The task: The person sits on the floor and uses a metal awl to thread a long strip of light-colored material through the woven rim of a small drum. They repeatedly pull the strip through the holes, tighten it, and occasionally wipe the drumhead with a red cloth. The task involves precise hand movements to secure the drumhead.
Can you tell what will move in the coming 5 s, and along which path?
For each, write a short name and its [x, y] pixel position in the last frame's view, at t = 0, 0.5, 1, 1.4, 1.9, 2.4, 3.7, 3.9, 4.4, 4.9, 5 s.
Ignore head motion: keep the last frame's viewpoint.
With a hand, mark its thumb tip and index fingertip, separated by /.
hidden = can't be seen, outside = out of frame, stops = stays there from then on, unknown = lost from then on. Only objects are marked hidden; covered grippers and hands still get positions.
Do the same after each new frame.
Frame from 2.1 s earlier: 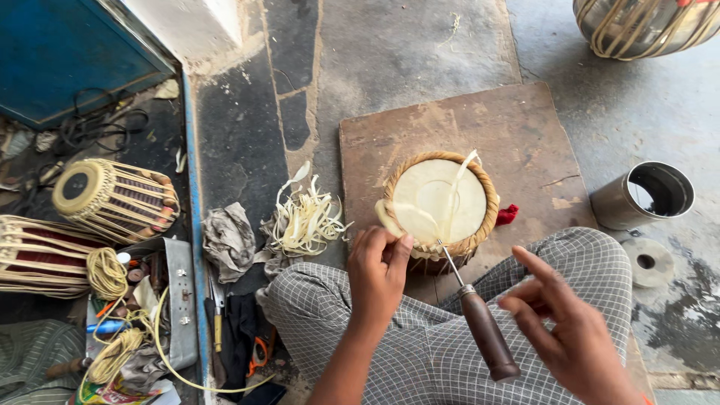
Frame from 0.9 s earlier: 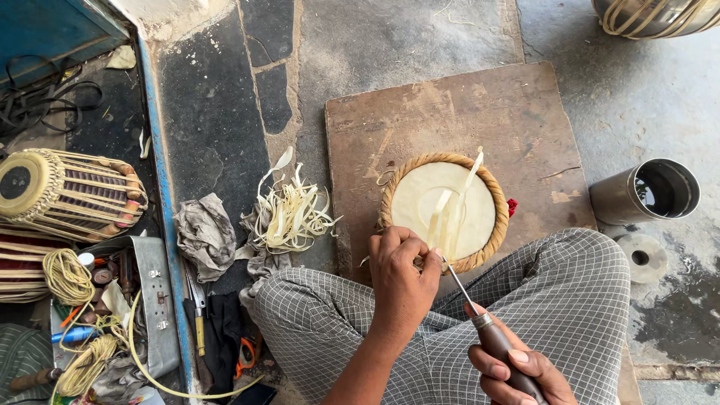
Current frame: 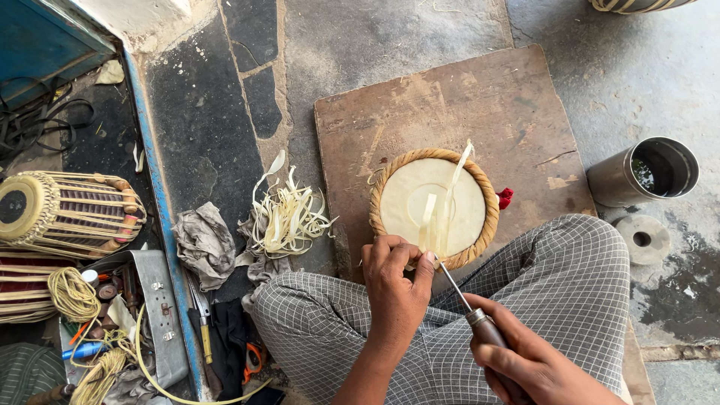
long cream lacing strip: [426, 217] [433, 222] [434, 219] [436, 226] [417, 257] [431, 263] [400, 246] [410, 257] [396, 244] [425, 223] [428, 221]
left hand: [433, 256]/[421, 260] [435, 257]/[426, 258] [435, 260]/[427, 259] [435, 262]/[427, 262] [448, 280]/[444, 279] [459, 293]/[448, 296] [431, 277]/[428, 286] [448, 286]/[444, 287] [430, 266]/[425, 276] [421, 256]/[412, 261] [423, 257]/[413, 263]
right hand: [486, 348]/[470, 308] [495, 339]/[460, 309] [470, 345]/[459, 308] [465, 323]/[459, 283] [457, 282]/[460, 283] [469, 306]/[468, 294] [521, 242]/[512, 234] [470, 284]/[463, 278] [469, 290]/[470, 268] [495, 356]/[482, 307] [505, 349]/[481, 307]

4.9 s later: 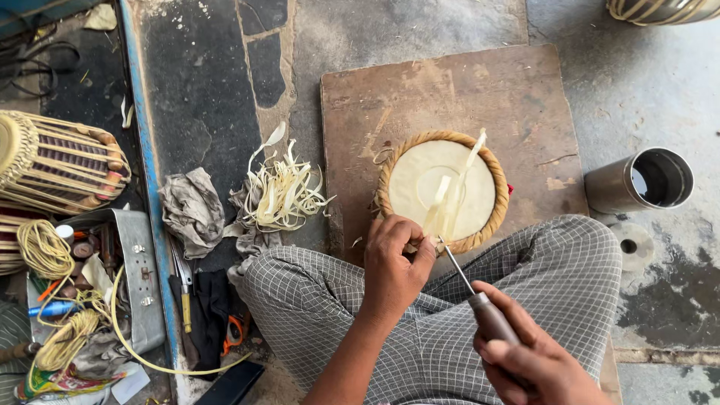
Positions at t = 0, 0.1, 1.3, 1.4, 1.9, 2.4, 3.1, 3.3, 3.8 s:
long cream lacing strip: [435, 206] [438, 204] [439, 199] [445, 201] [429, 208] [446, 237] [418, 201] [423, 199] [427, 199]
left hand: [428, 239]/[419, 243] [429, 240]/[419, 245] [429, 235]/[418, 244] [432, 237]/[421, 243] [437, 241]/[425, 240] [468, 278]/[457, 272] [417, 236]/[407, 239] stops
right hand: [493, 342]/[480, 294] [504, 336]/[479, 295] [499, 336]/[473, 291] [497, 336]/[472, 292] [497, 336]/[476, 293] [473, 281]/[485, 286] [482, 339]/[479, 297] stops

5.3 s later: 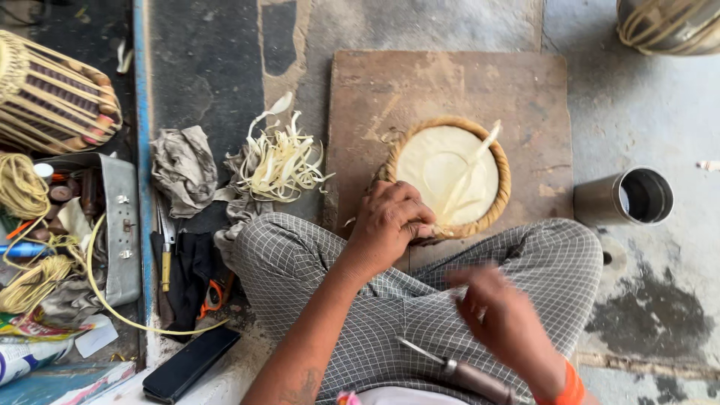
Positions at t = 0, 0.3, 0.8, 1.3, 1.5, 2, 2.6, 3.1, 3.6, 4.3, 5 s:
metal awl with dark wooden handle: [461, 371] [461, 371] [461, 371] [461, 371] [461, 371] [455, 382] [523, 202] [501, 162] [547, 198] [414, 98] [412, 98]
small drum with woven rim: [447, 178] [448, 181] [441, 178] [440, 178] [440, 179] [442, 176] [440, 171] [437, 166] [440, 165] [420, 150] [419, 156]
long cream lacing strip: [449, 200] [448, 203] [459, 282] [449, 264] [450, 265] [468, 287] stops
left hand: [432, 229]/[428, 217] [430, 234]/[428, 220] [424, 245]/[428, 214] [426, 251]/[424, 230] [427, 251]/[424, 232] [438, 253]/[429, 226] [446, 246]/[436, 224] [444, 236]/[434, 221] [429, 231]/[429, 231] [424, 190]/[431, 178] [423, 196]/[430, 187]
right hand: [456, 306]/[454, 285] [458, 250]/[462, 241] [509, 259]/[487, 258] [458, 265]/[452, 279] [456, 266]/[448, 277] [506, 400]/[493, 377] [606, 231]/[601, 219] [547, 172]/[566, 160] [610, 178]/[606, 189] [441, 98]/[454, 77] [437, 99]/[445, 80]

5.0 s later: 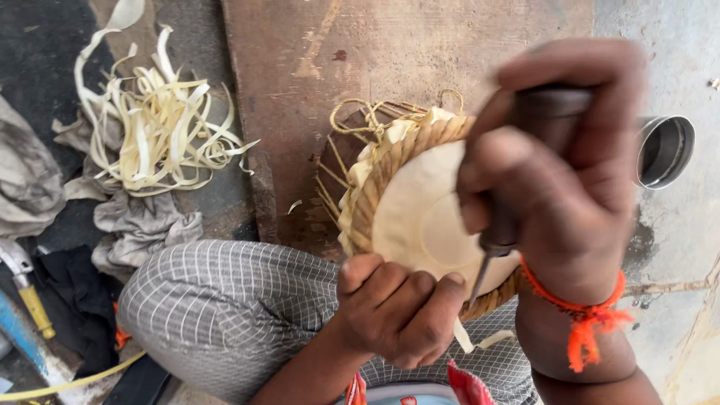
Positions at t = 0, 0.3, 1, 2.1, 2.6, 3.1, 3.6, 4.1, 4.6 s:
metal awl with dark wooden handle: [502, 231] [659, 259] hidden outside outside [645, 404] [656, 379] [645, 386] outside
small drum with woven rim: [436, 216] [452, 208] [476, 221] [502, 220] [502, 209] [504, 209] [501, 202] [503, 201] [505, 213]
long cream lacing strip: [467, 343] [508, 313] hidden [516, 132] [537, 122] [535, 127] [475, 143] [465, 154] [445, 136]
left hand: [443, 291]/[456, 276] [456, 332]/[472, 308] [504, 313]/[483, 293] [504, 213]/[498, 184] [506, 212]/[501, 178] [506, 212]/[503, 178] [499, 209]/[482, 138] [498, 208]/[485, 147] [491, 214]/[482, 159]
right hand: [508, 134]/[527, 76] outside unknown

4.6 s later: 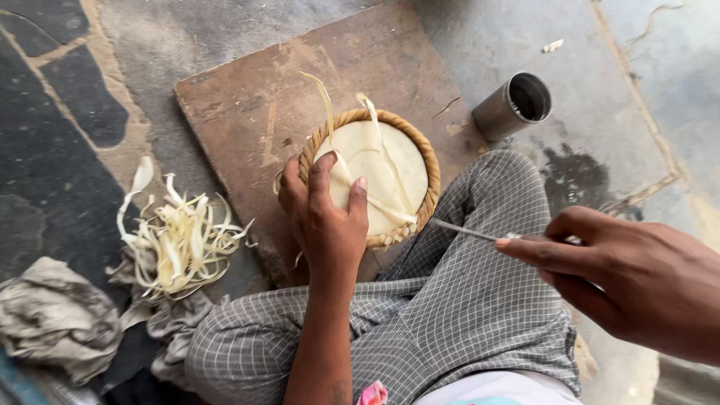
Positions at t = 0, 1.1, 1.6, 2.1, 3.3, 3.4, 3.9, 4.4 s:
metal awl with dark wooden handle: [523, 242] [510, 261] [501, 265] [494, 264] [455, 209] [453, 211] [455, 217] [451, 217]
small drum with woven rim: [368, 179] [365, 180] [364, 181] [359, 182] [330, 152] stops
long cream lacing strip: [340, 164] [334, 164] [333, 165] [329, 169] [272, 120] stops
left hand: [364, 185]/[333, 158] [360, 188]/[328, 161] [361, 188]/[329, 161] [358, 190]/[327, 164] [295, 132]/[267, 112] stops
right hand: [542, 279]/[492, 241] [534, 295]/[485, 252] [515, 301]/[477, 254] [508, 295]/[474, 256] [464, 238]/[438, 190] [462, 239]/[437, 190] [462, 247]/[440, 199] [461, 246]/[440, 199]

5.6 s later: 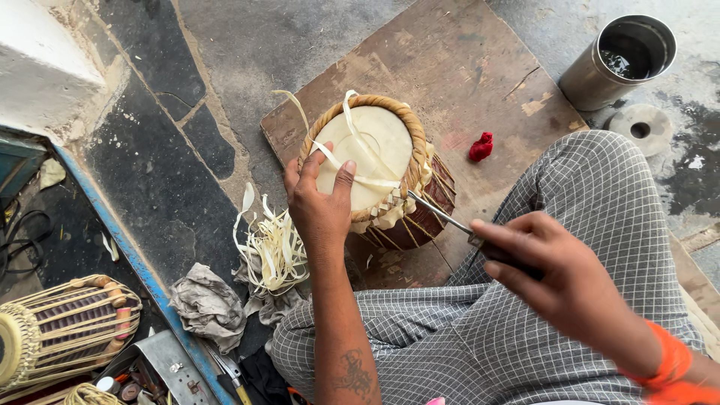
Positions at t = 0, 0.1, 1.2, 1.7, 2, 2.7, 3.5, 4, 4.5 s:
metal awl with dark wooden handle: [486, 243] [485, 243] [485, 261] [493, 259] [502, 271] [514, 271] [493, 323] [506, 295] [511, 292]
small drum with woven rim: [371, 169] [370, 165] [379, 166] [382, 167] [386, 170] [390, 181] [394, 199] [395, 193] [389, 194]
long cream lacing strip: [325, 152] [326, 150] [338, 156] [347, 158] [351, 162] [353, 174] [405, 231] [406, 219] [402, 219]
left hand: [354, 164]/[327, 145] [355, 164]/[328, 145] [366, 168]/[340, 146] [372, 173]/[346, 154] [378, 175]/[351, 157] [383, 190]/[355, 163] [411, 149]/[351, 133] [399, 150]/[341, 139] [395, 156]/[337, 143]
right hand: [489, 269]/[474, 227] [488, 272]/[475, 229] [496, 270]/[476, 238] [503, 265]/[473, 234] [511, 268]/[482, 241] [516, 290]/[502, 245] [510, 323]/[485, 301] [516, 309]/[503, 271] [530, 296]/[499, 277]

